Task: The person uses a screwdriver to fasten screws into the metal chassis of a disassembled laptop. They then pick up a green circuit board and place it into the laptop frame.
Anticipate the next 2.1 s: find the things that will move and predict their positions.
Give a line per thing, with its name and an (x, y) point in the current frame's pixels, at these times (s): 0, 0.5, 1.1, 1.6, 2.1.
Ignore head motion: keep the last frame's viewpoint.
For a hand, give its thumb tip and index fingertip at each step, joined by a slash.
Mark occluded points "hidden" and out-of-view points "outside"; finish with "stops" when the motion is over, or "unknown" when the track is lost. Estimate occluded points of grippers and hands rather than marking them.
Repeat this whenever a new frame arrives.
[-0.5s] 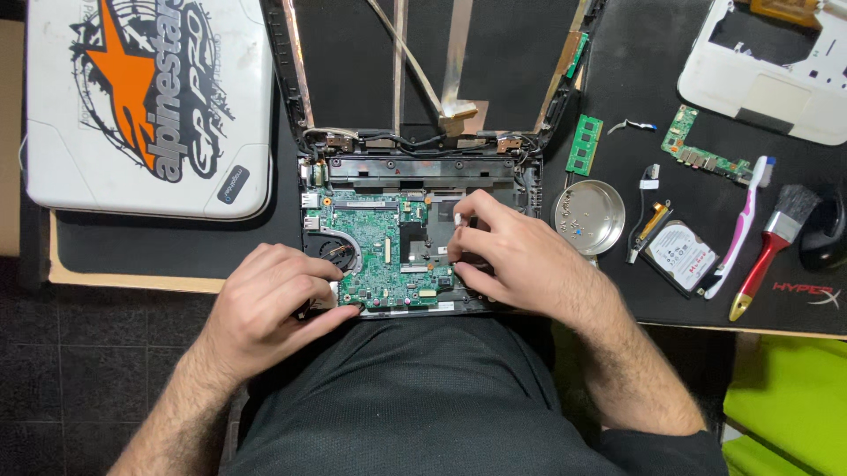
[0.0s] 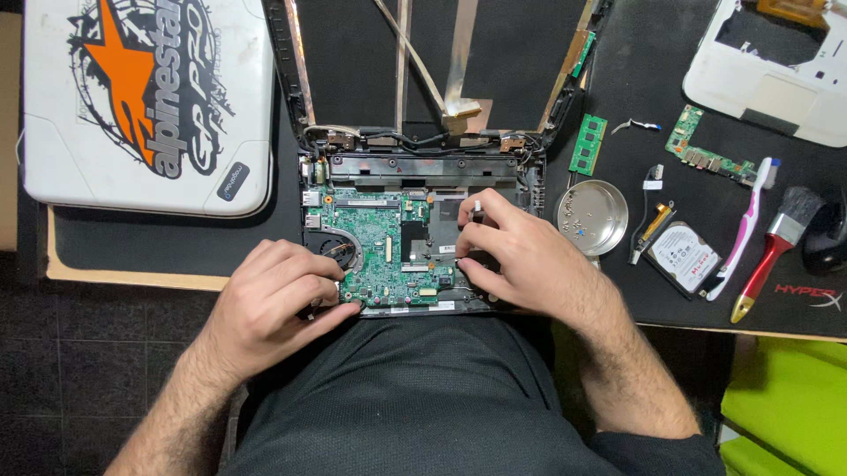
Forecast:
right hand: (468, 262)/(470, 255) (465, 262)/(470, 260) (460, 269)/(450, 258) (457, 262)/(460, 262) (466, 257)/(466, 257)

